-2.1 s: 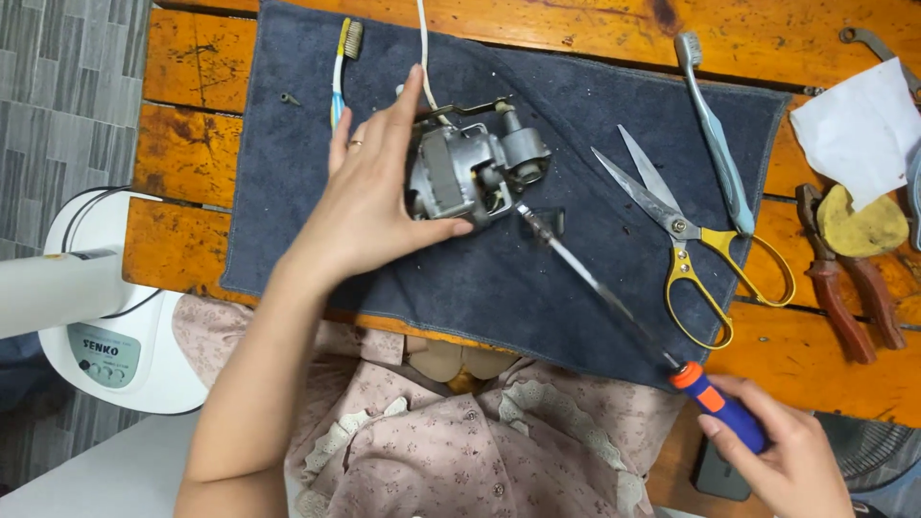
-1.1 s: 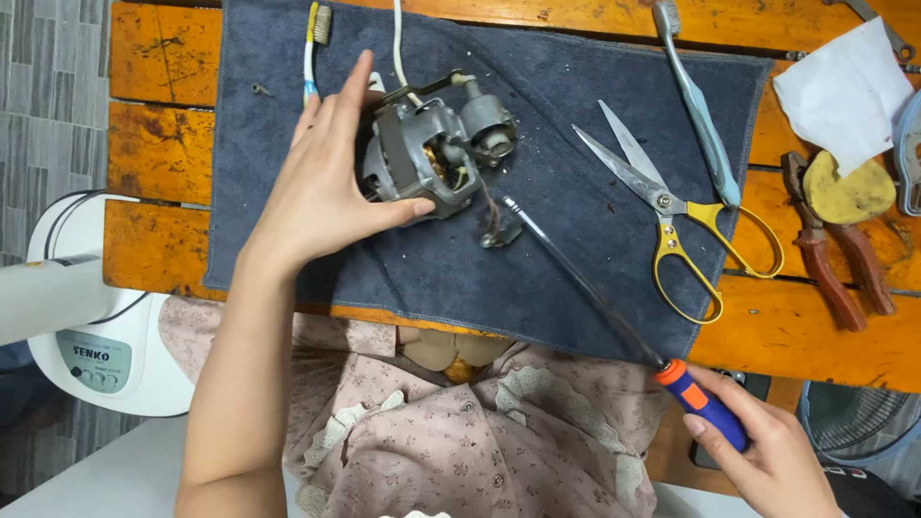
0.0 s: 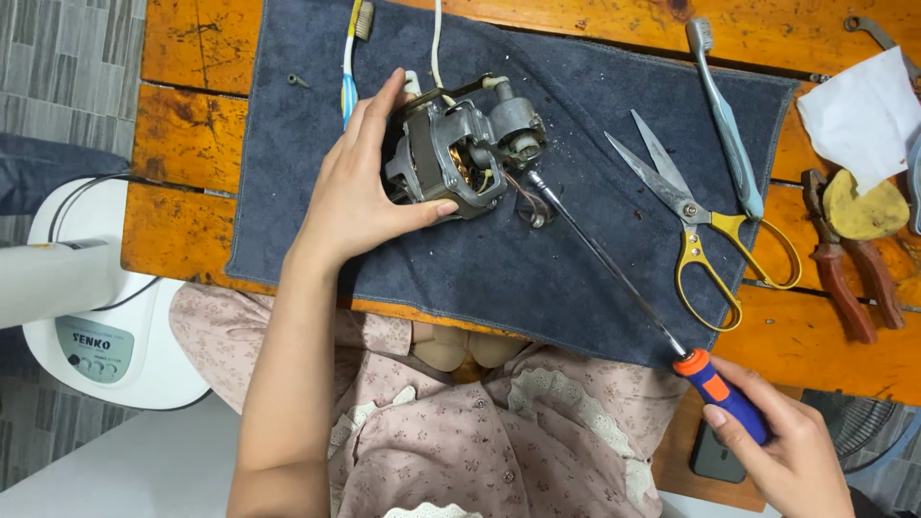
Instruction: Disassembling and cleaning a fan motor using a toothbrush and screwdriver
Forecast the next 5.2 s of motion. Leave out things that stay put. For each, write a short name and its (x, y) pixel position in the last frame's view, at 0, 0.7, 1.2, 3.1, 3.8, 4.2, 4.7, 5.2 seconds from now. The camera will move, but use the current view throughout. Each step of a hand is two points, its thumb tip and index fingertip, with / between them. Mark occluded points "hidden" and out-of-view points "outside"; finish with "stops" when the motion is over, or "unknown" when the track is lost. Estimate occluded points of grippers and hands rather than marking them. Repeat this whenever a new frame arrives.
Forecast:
metal fan motor: (446, 155) (449, 154) (449, 152) (491, 140) (474, 145) (470, 151) (467, 140) (472, 140)
screwdriver with blue and orange handle: (662, 328) (623, 345) (607, 345) hidden (611, 339) (591, 356) (609, 329) (593, 340)
left hand: (451, 216)/(400, 73) (453, 213)/(419, 89) (454, 213)/(422, 91) (529, 209)/(448, 93) (496, 196)/(446, 89) (486, 202)/(453, 90) (484, 193)/(444, 83) (486, 191)/(451, 85)
right hand: (712, 417)/(713, 370) (658, 434)/(650, 385) (642, 438)/(633, 390) unknown

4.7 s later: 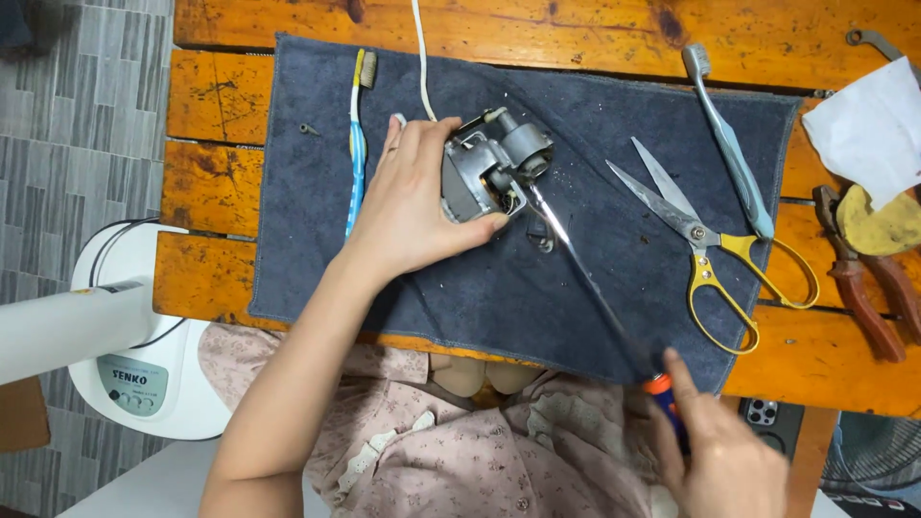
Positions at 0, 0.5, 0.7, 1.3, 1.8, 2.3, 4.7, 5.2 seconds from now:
screwdriver with blue and orange handle: (630, 348) (615, 359) (615, 352) (631, 335) (624, 337) (604, 344) (649, 304) (656, 339)
left hand: (497, 222)/(454, 121) (499, 220)/(461, 123) (499, 223)/(464, 127) (494, 219)/(460, 125) (496, 217)/(462, 121) (501, 214)/(462, 115) (626, 303)/(637, 304) (631, 300)/(643, 286)
right hand: (661, 419)/(676, 356) (686, 431)/(626, 407) (675, 427)/(627, 400) (688, 431)/(709, 370) (678, 419)/(684, 362) (668, 430)/(644, 395) (757, 427)/(790, 376) (713, 454)/(751, 420)

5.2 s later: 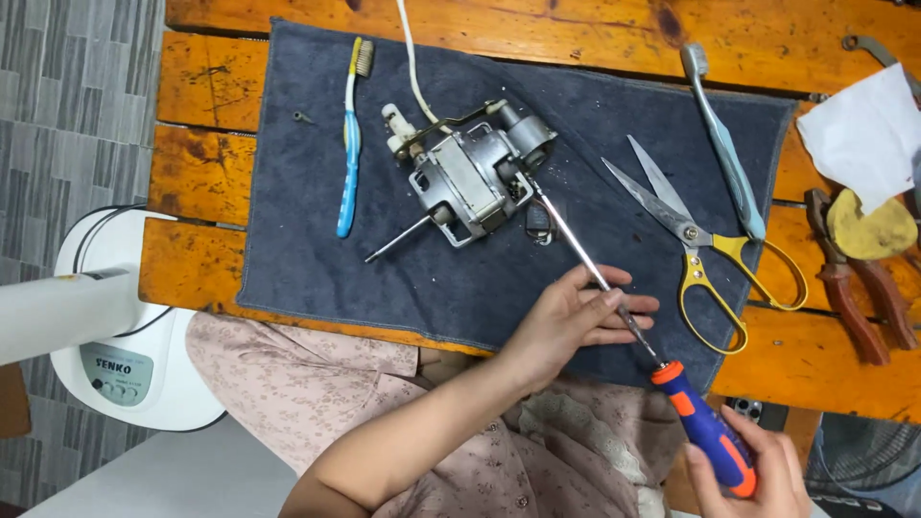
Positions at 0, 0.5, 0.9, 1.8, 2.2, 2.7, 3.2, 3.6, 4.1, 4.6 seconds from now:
screwdriver with blue and orange handle: (639, 337) (624, 338) (620, 341) (648, 277) (529, 310) (462, 307) (467, 263) (417, 291) (412, 281) (409, 290)
small metal screw: hidden hidden hidden (616, 81) (467, 118) (177, 192) (177, 192) (180, 189) (173, 197) (169, 189)
left hand: (615, 295)/(627, 283) (609, 296)/(621, 285) (620, 301)/(624, 296) (550, 327)/(581, 303) (430, 331)/(450, 318) (268, 230)/(266, 216) (292, 171)/(280, 153) (280, 176)/(241, 140) (278, 171)/(228, 106) (278, 159)/(250, 115)
right hand: (691, 451)/(728, 418) (717, 440)/(691, 407) (656, 454)/(707, 420) (623, 406)/(625, 374) (536, 413)/(545, 371) (490, 417)/(488, 383) (466, 376)/(474, 349) (451, 393)/(457, 347) (452, 387)/(452, 317) (457, 391)/(454, 321)

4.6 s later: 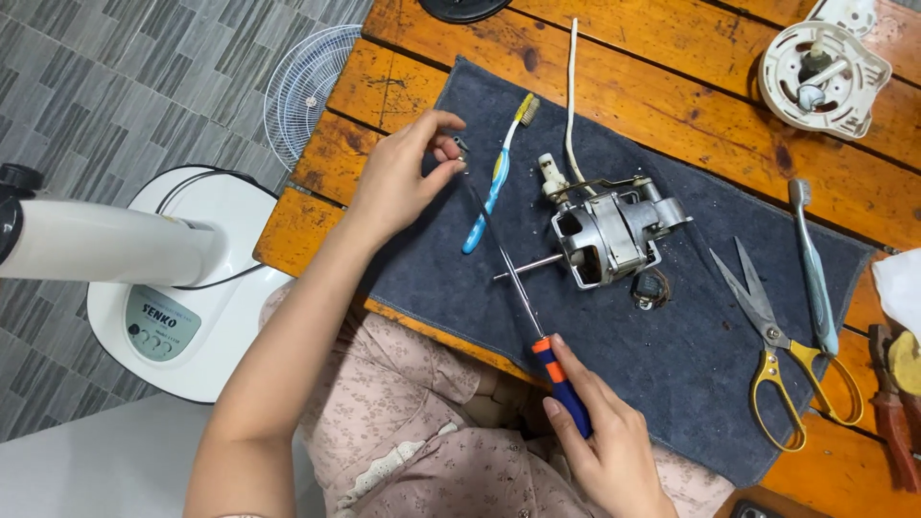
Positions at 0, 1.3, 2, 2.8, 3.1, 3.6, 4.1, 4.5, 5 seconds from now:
screwdriver with blue and orange handle: (528, 308) (511, 322) (489, 312) (497, 300) (490, 305) (492, 307) (742, 378) (751, 372) (713, 399)
blue and yellow toothbrush: (499, 173) (499, 173) (499, 173) (499, 173) (498, 158) (473, 161) stops
small metal screw: (462, 163) (466, 150) (430, 166) (442, 168) (435, 157) (437, 168) (438, 178) stops
left hand: (457, 170)/(460, 131) (462, 159)/(463, 146) (430, 173)/(427, 161) (425, 165)/(412, 172) (423, 162)/(412, 172) (431, 169)/(423, 161) (418, 157)/(413, 162) (418, 160)/(413, 163) (423, 137)/(416, 139)
right hand: (553, 407)/(561, 345) (520, 426)/(542, 368) (504, 410)/(523, 352) (510, 396)/(527, 338) (507, 400)/(520, 340) (509, 407)/(525, 347) (699, 365)/(655, 379) (687, 353)/(697, 366) (676, 369)/(677, 379)

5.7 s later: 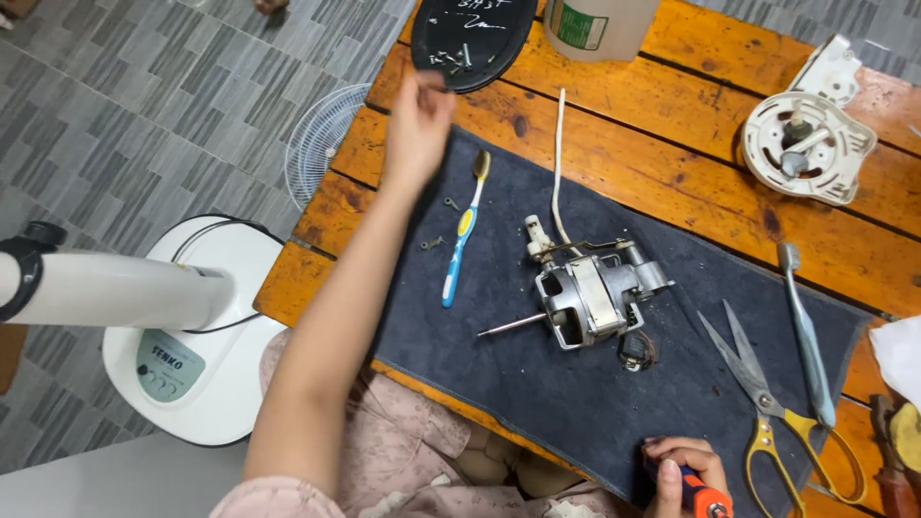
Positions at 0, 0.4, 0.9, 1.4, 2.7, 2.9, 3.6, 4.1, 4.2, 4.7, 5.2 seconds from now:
metal fan motor: (591, 296) (591, 296) (591, 296) (591, 296) (591, 296) (591, 296) (591, 296) (583, 298) (584, 307) (579, 303) (575, 306)
screwdriver with blue and orange handle: (705, 501) (701, 471) (700, 454) (712, 474) (631, 420) (523, 389) (656, 441) (670, 477) (669, 475) (671, 497) outside
small metal screw: (432, 242) (432, 242) (432, 242) (434, 235) hidden hidden (449, 192) stops
left hand: (453, 104)/(442, 85) (449, 167)/(438, 149) (429, 242)/(420, 212) (431, 243)/(426, 231) (446, 217)/(435, 173) (448, 227)/(443, 184) (463, 265)/(465, 239) (499, 333)/(486, 336) (499, 331)/(487, 333) stops
right hand: (672, 460)/(669, 465) (662, 440)/(669, 447) (637, 428)/(650, 437) (642, 437)/(653, 444) (564, 442)/(553, 448) (488, 471)/(504, 434) outside/(650, 512) outside outside outside outside

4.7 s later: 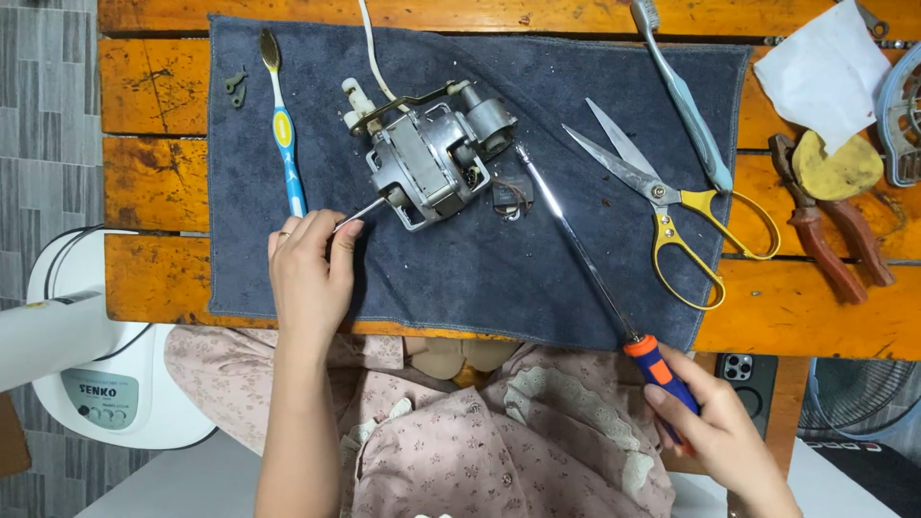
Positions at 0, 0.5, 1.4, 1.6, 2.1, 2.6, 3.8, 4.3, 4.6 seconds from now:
metal fan motor: (424, 160) (421, 164) (424, 163) (426, 162) (424, 155) (482, 143) stops
screwdriver with blue and orange handle: (614, 308) (675, 332) (663, 329) (703, 344) (762, 301) (826, 272) (750, 293) (754, 282) (780, 283)
white tissue: (823, 76) (823, 76) (823, 76) (823, 76) (823, 76) (823, 76) (788, 100) (723, 69) (669, 43)
left hand: (357, 222)/(351, 231) (355, 226)/(348, 231) (361, 223)/(357, 210) (362, 222)/(357, 209) (356, 226)/(356, 207) (412, 209)/(392, 170) (750, 62)/(747, 64) unknown
right hand: (654, 394)/(637, 352) (729, 409)/(661, 396) (700, 414)/(699, 365) (756, 439)/(759, 378) (770, 393)/(787, 344) (807, 364)/(814, 327) (761, 371)/(756, 345) (764, 365)/(762, 341) (775, 383)/(777, 341)

